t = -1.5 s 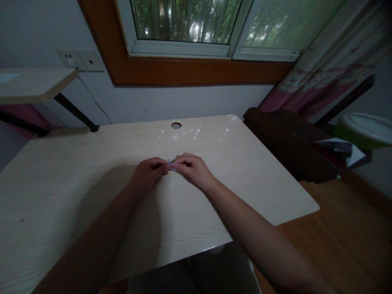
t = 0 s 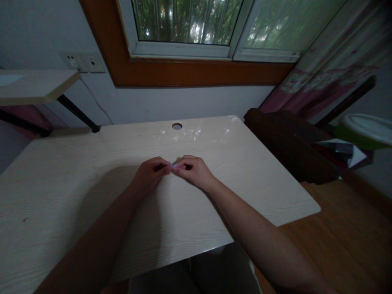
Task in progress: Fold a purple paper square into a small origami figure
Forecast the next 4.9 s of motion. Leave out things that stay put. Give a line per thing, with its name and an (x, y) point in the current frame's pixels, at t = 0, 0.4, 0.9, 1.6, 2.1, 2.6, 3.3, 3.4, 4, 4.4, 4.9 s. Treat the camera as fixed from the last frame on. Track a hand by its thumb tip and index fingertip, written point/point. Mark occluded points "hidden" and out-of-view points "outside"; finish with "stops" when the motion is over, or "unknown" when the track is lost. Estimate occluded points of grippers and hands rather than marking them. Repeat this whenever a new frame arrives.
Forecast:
left hand: (172, 167)/(171, 170) (172, 166)/(171, 168) (172, 168)/(171, 170) (172, 166)/(170, 167) (171, 167)/(170, 165) (171, 167)/(170, 166) (170, 166)/(169, 165) (170, 166)/(169, 165) (170, 166)/(169, 165) (170, 166)/(170, 166) (171, 166)/(171, 162)
right hand: (173, 170)/(175, 171) (173, 169)/(174, 170) (175, 170)/(177, 172) (176, 166)/(175, 167) (176, 166)/(176, 166) stops

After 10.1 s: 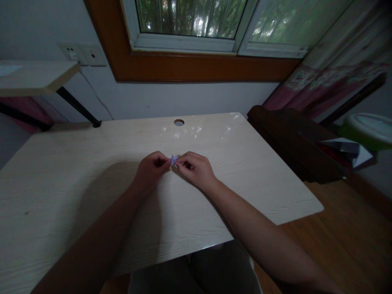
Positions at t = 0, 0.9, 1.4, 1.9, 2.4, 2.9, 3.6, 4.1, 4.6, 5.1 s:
left hand: (172, 162)/(168, 164) (173, 161)/(171, 162) (173, 161)/(172, 163) (173, 162)/(170, 164) (172, 163)/(169, 165) (175, 163)/(174, 157) (174, 163)/(172, 162) (173, 162)/(171, 162) (172, 161)/(171, 160) (175, 164)/(175, 158)

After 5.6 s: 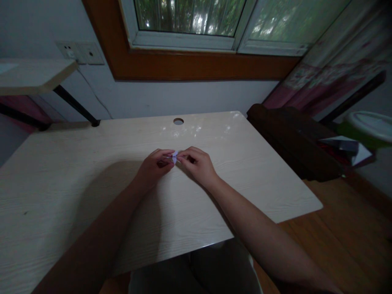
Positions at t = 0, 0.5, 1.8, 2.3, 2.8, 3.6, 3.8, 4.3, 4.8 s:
left hand: (173, 165)/(175, 153) (174, 164)/(174, 152) (172, 160)/(169, 158) (170, 158)/(168, 157) (171, 160)/(169, 156) (170, 159)/(170, 155) (170, 158)/(171, 155) (169, 157)/(170, 157) (169, 158)/(169, 157)

